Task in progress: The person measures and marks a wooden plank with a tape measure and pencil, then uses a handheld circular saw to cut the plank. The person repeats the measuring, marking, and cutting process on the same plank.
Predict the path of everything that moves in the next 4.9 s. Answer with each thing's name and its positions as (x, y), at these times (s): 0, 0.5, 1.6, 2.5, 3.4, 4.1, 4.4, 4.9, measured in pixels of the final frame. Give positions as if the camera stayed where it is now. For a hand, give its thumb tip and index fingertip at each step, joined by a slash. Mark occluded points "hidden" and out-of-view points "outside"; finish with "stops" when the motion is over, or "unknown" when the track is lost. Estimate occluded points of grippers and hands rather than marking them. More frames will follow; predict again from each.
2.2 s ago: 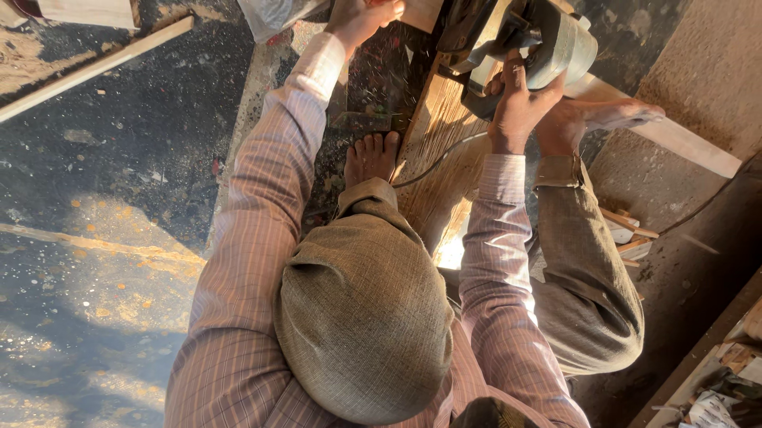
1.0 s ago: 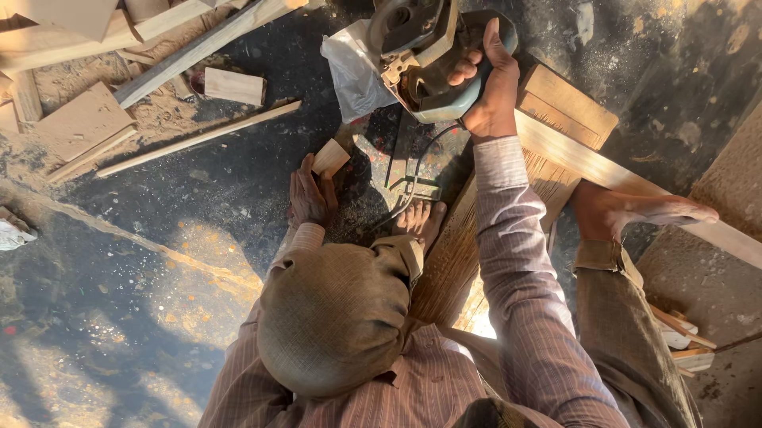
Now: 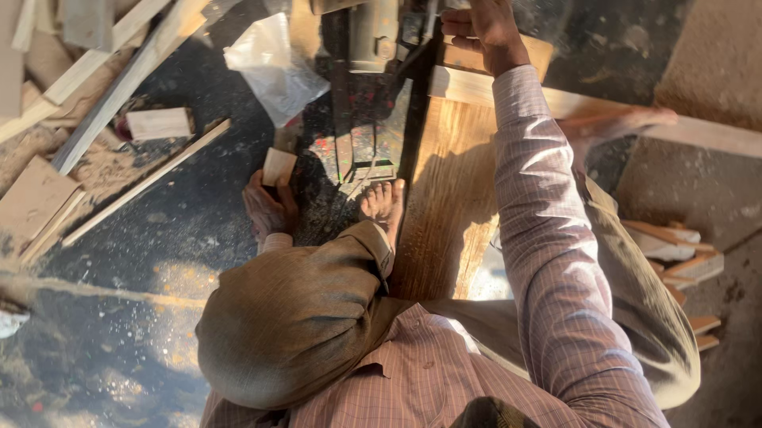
handheld circular saw: (379, 26) (442, 96) stops
small pale wood block: (279, 168) (271, 173) (313, 114) (545, 148) (523, 146) (510, 147) (512, 150) (501, 159)
notched wooden holder assembly: hidden hidden (682, 272) (501, 139) (506, 157) (490, 156) (491, 160) (506, 144)
left hand: (281, 180)/(262, 169) (272, 178)/(253, 164) (312, 133)/(300, 107) (521, 157)/(542, 136) (506, 162)/(526, 144) (484, 138)/(523, 135) (482, 145)/(526, 137) (481, 162)/(496, 146)

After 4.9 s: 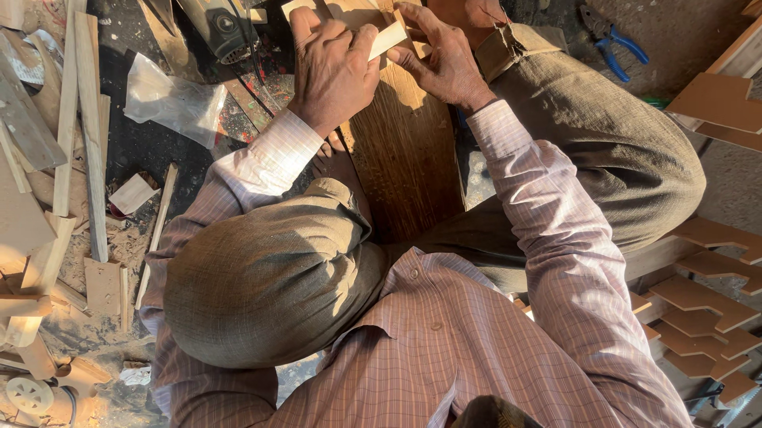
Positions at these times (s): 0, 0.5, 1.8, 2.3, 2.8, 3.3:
notched wooden holder assembly: (383, 21) (396, 23) (384, 35) (387, 36) (387, 35) (374, 37)
left hand: (368, 56)/(367, 30) (390, 50)/(376, 40) (375, 66)/(365, 44) (377, 41)/(371, 28) (370, 46)/(364, 33) (353, 23)/(338, 26)
right hand: (389, 58)/(403, 6) (388, 67)/(398, 19) (373, 55)/(380, 26) (371, 55)/(388, 21) (377, 53)/(393, 20) (367, 48)/(392, 23)

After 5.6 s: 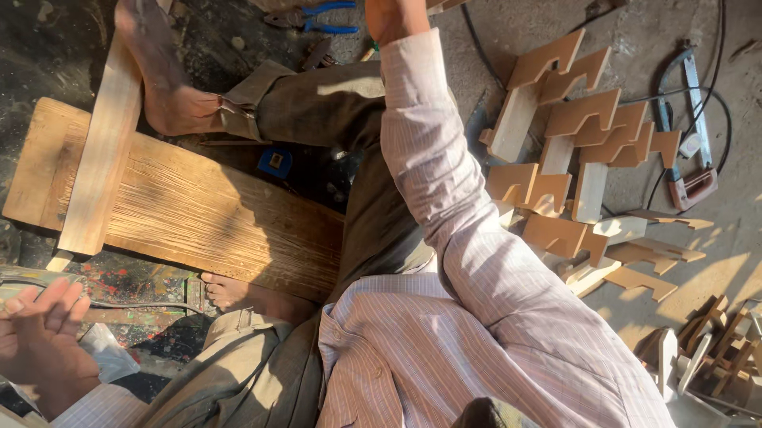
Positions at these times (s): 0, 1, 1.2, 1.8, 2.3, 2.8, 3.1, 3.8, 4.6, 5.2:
notched wooden holder assembly: (538, 90) (425, 78) (385, 74) (144, 199) (162, 214) stops
blue tape measure: (275, 162) (275, 162) (275, 162) (275, 162) (285, 144) (308, 168) (265, 238) (261, 243) (256, 252) (203, 290)
left hand: (23, 305)/(28, 292) (91, 249)/(80, 238) (125, 242)/(79, 221) (205, 224)/(165, 206) (182, 249)/(120, 224) (272, 249)/(250, 218) (280, 258)/(250, 215) (289, 257)/(243, 224) (267, 251)/(244, 230) (206, 277)/(201, 276)

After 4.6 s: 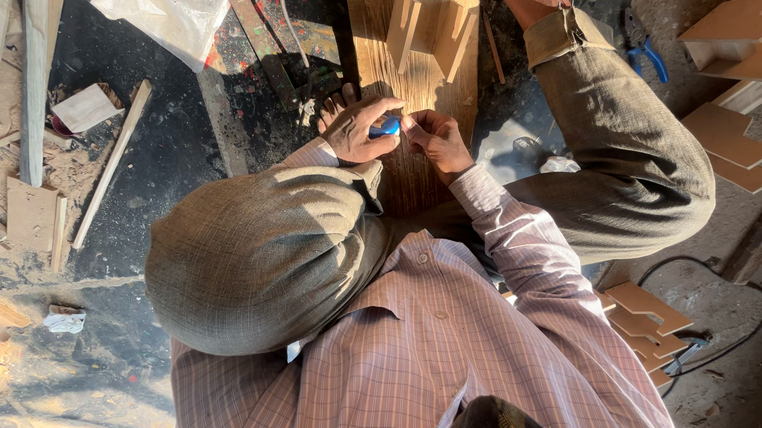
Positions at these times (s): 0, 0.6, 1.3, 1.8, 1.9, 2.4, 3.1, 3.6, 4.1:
notched wooden holder assembly: (430, 34) (430, 28) (458, 39) (454, 42) (455, 42) (456, 41) (462, 36) stops
blue tape measure: (385, 127) (319, 99) (309, 36) (352, 39) (353, 39) (358, 39) (364, 39) stops
left hand: (394, 138)/(398, 105) (332, 94)/(329, 88) (331, 33)/(315, 32) (370, 44)/(350, 41) (372, 43)/(351, 41) (373, 39)/(355, 37) (381, 38)/(364, 36) (384, 35)/(365, 35) (387, 34)/(365, 34)
right hand: (409, 118)/(405, 124) (427, 75)/(467, 8) outside (506, 2)/(498, 6) (511, 6)/(501, 4) (514, 2)/(505, 9) outside/(511, 2) outside outside

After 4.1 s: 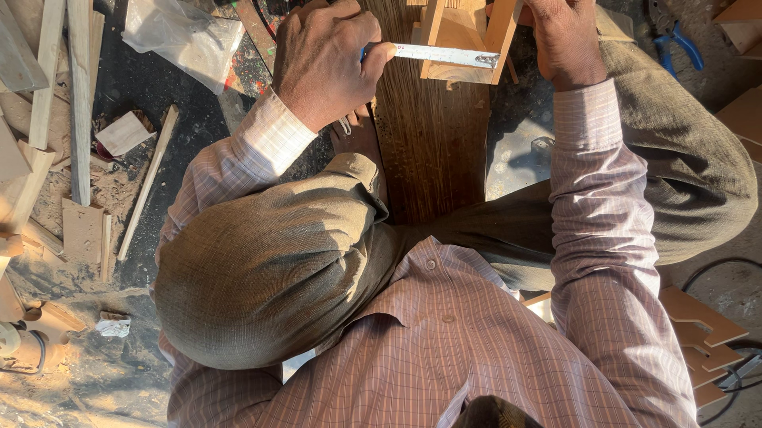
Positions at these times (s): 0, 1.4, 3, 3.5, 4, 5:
blue tape measure: (364, 52) (367, 51) (349, 52) (299, 77) (400, 50) outside
left hand: (386, 46)/(365, 48) (389, 47)/(367, 46) (375, 44)/(355, 46) (327, 45)/(323, 49) (377, 26)/(379, 30) outside

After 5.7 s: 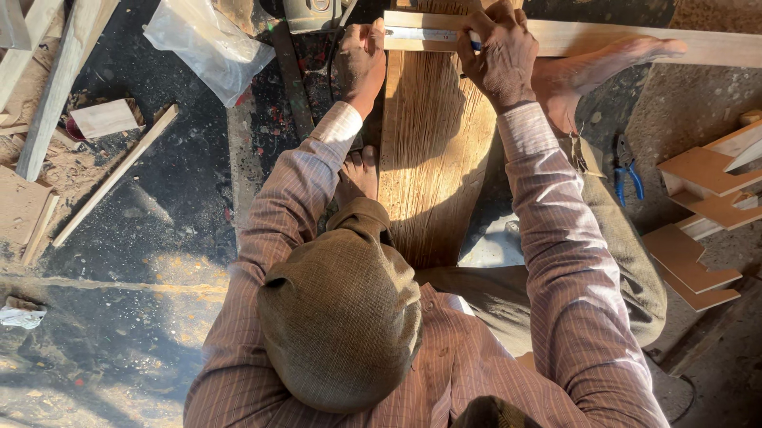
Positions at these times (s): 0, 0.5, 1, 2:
blue tape measure: (475, 42) (489, 39) (492, 36) (493, 35)
reddish pencil: (502, 146) (502, 146) (502, 146) (504, 119)
left hand: (384, 11)/(376, 22) (449, 73)/(456, 36) (449, 93)/(455, 67) (467, 86)/(470, 35)
right hand: (460, 24)/(463, 17) (471, 29)/(480, 18) (489, 46)/(529, 4) (505, 149)/(504, 144)

